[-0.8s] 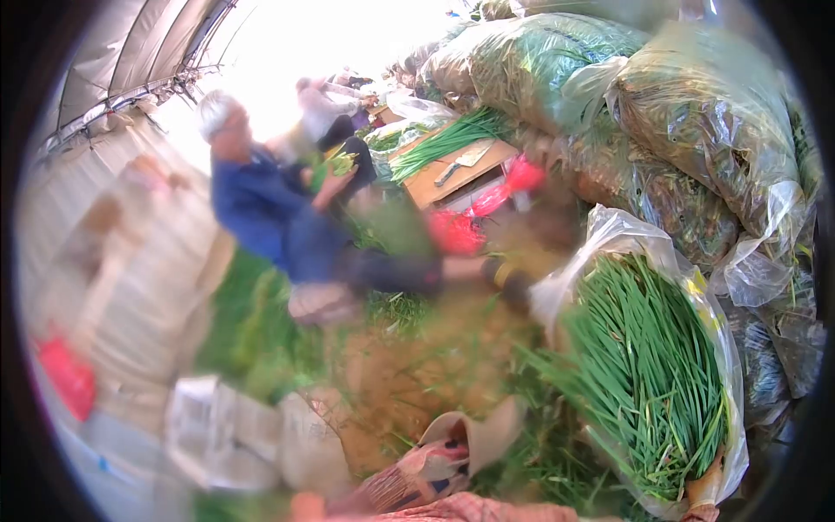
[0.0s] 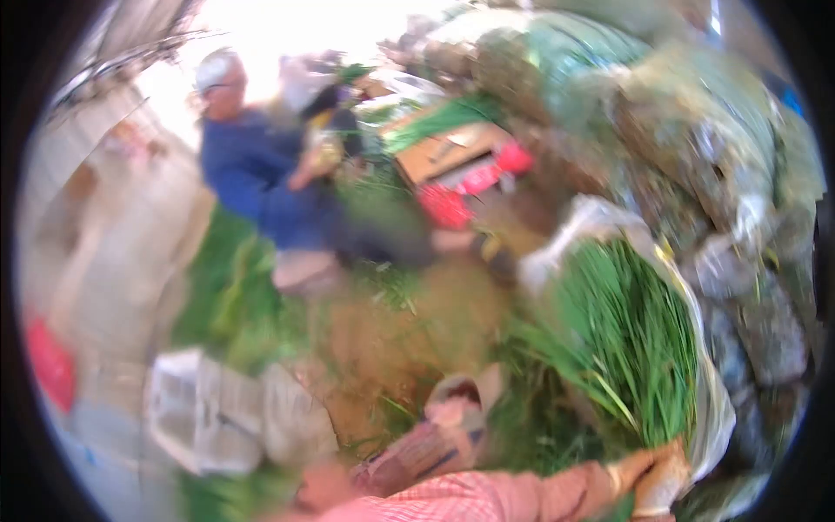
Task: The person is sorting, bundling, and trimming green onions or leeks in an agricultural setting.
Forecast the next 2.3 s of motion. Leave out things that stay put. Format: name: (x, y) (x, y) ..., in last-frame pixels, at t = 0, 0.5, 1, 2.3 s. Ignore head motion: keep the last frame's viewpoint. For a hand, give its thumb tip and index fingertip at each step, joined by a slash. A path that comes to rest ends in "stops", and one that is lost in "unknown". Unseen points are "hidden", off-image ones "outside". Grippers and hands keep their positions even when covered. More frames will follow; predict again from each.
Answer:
bunch of green onions: (611, 346) (643, 406) (635, 417) (644, 407)
left hand: (673, 454)/(677, 458) (641, 446)/(649, 459) (623, 469)/(625, 473) (616, 444)/(636, 443)
right hand: (639, 461)/(658, 431) (695, 494)/(692, 487) (605, 497)/(622, 487) (678, 439)/(687, 431)

